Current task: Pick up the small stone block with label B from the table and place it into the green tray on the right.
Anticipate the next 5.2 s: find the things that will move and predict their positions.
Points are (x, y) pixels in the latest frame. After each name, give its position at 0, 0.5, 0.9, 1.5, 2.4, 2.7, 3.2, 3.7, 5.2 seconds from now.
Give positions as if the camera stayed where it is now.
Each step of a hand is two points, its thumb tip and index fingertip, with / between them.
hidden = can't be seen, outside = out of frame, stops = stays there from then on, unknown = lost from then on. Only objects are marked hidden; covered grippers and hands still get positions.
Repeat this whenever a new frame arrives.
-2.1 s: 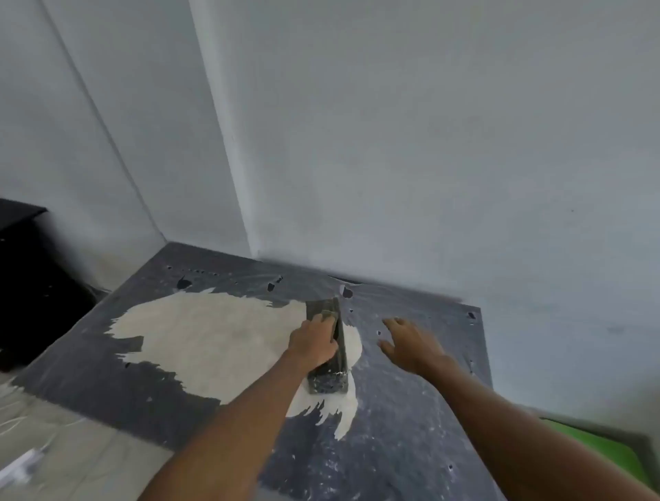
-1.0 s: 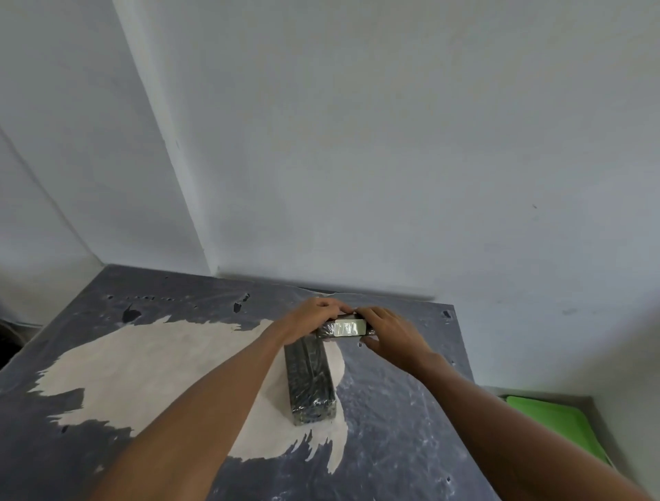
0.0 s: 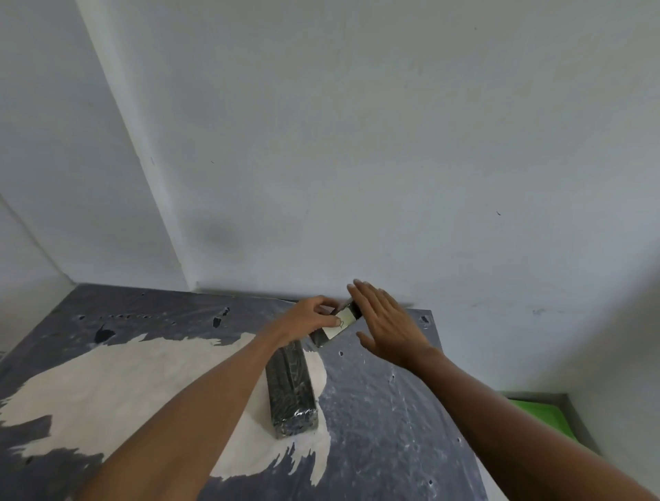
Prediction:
small dark stone block labeled B: (336, 323) (343, 329) (389, 350) (591, 426) (605, 399) (581, 417) (538, 451) (535, 441) (525, 417)
left hand: (342, 321)/(341, 306) (333, 327)/(335, 318) (387, 347)/(387, 338) (569, 409)/(547, 413) (571, 417)/(567, 395) (563, 420)/(557, 403) (522, 456)/(520, 441) (513, 448)/(511, 435) (506, 427)/(504, 413)
right hand: (358, 333)/(355, 286) (356, 342)/(354, 319) (406, 365)/(404, 345) (645, 454)/(632, 429) (648, 417)/(634, 390) (613, 434)/(604, 412) (559, 468)/(553, 452) (554, 451)/(547, 438) (543, 429)/(538, 412)

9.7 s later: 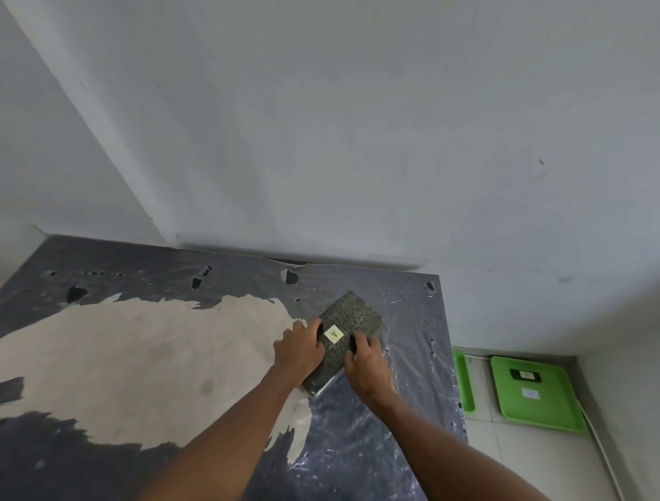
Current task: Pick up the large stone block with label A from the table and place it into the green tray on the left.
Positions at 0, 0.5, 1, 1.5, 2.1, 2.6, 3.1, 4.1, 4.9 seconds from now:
large dark stone block labeled A: (338, 340) (344, 350) (347, 359) (357, 359) (483, 380) (570, 398) (528, 383) (448, 376) (426, 366)
left hand: (320, 340)/(317, 322) (324, 347)/(322, 347) (326, 396)/(331, 331) (334, 392)/(343, 327) (482, 432)/(467, 354) (580, 448)/(564, 369) (534, 415)/(521, 359) (450, 399)/(446, 365) (427, 383)/(426, 352)
right hand: (351, 351)/(356, 336) (318, 391)/(357, 342) (376, 398)/(355, 341) (376, 394)/(391, 338) (532, 418)/(550, 356) (638, 437)/(652, 378) (581, 417)/(595, 371) (479, 423)/(483, 397) (464, 417)/(465, 398)

